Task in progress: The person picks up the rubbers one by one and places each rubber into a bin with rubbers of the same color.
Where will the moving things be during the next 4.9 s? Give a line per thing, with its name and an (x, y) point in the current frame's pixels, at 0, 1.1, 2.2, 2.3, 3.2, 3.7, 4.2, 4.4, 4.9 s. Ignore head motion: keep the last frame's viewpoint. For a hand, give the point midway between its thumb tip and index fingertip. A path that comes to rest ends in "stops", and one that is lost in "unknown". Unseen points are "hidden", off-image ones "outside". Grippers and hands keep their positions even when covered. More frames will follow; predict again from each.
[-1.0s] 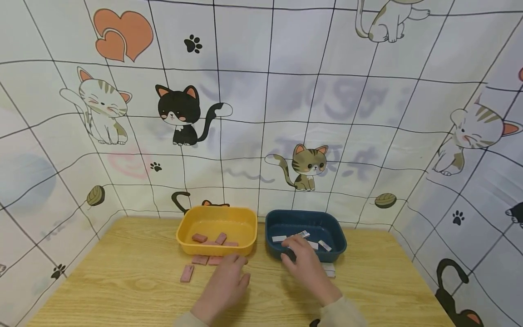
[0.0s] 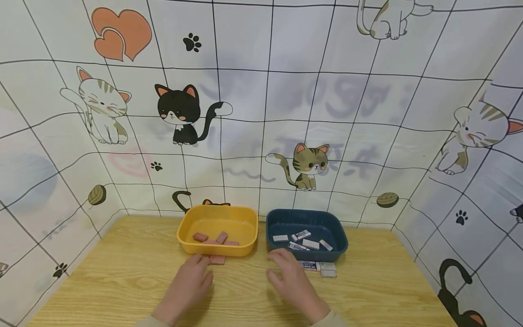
left hand: (215, 267) (198, 274) (207, 262) (214, 252) (236, 240) (245, 235) stops
right hand: (270, 266) (255, 277) (252, 274) (253, 274) (258, 269) (262, 267) (263, 267) stops

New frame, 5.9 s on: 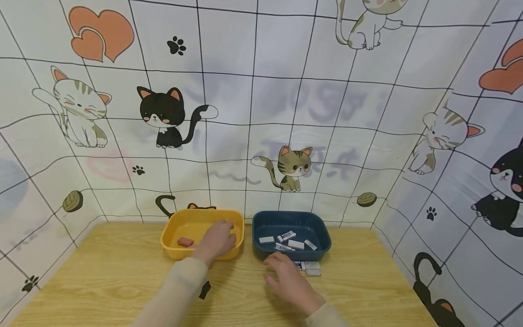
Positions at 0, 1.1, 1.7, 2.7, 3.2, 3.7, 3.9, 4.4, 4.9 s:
white rubber with blue printed sleeve: (300, 266) (300, 266) (288, 265) (290, 277) (290, 276) (294, 275) (296, 270) (300, 256) (303, 242)
left hand: (237, 232) (251, 248) (253, 254) (260, 268) (267, 277) (271, 280) (273, 281) (277, 283) (281, 285)
right hand: (268, 269) (292, 273) (293, 271) (291, 281) (293, 280) (294, 275) (296, 271) (302, 256) (303, 244)

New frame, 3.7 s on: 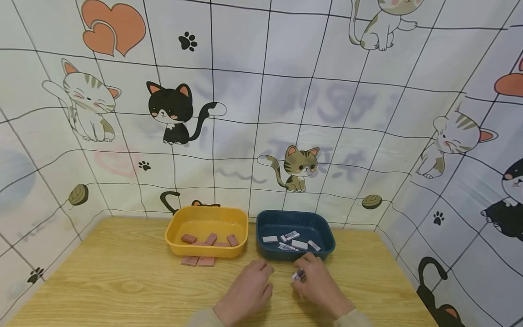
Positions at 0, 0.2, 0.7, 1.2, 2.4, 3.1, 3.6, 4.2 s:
white rubber with blue printed sleeve: (299, 275) (301, 271) (306, 257) (308, 243) (306, 235) (305, 235) (309, 234) (309, 234)
left hand: (275, 280) (277, 281) (280, 283) (285, 285) (295, 285) (293, 286) (291, 286) (281, 282)
right hand: (298, 275) (300, 271) (306, 257) (307, 245) (308, 234) (308, 235) (310, 233) (303, 242)

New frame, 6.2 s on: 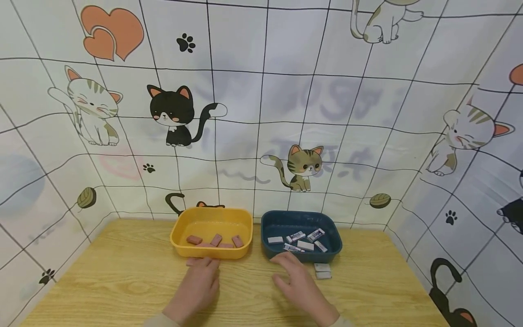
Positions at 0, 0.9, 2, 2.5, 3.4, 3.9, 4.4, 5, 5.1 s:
left hand: (221, 273) (220, 273) (222, 278) (225, 271) (235, 241) (239, 237) (235, 238) stops
right hand: (275, 269) (267, 274) (262, 278) (260, 280) (263, 277) (263, 278) (266, 279) stops

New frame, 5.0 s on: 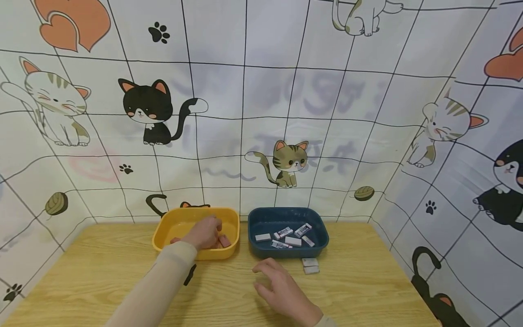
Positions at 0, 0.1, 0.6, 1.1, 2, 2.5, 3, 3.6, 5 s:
left hand: (220, 236) (220, 235) (218, 233) (226, 236) (246, 252) (260, 266) (269, 276) (265, 274) (258, 263)
right hand: (257, 279) (258, 278) (272, 273) (288, 268) (311, 264) (315, 266) (315, 267) (315, 270) (270, 236)

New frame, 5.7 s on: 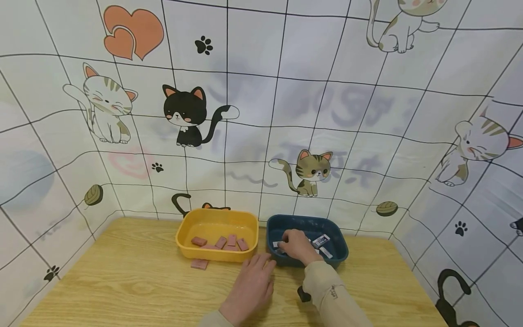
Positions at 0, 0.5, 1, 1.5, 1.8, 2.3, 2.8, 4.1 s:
left hand: (278, 274) (276, 274) (274, 269) (262, 261) (250, 255) (224, 254) (210, 261) (205, 270)
right hand: (283, 244) (291, 239) (292, 248) (282, 259) (271, 267) (260, 276) (254, 280) (246, 283)

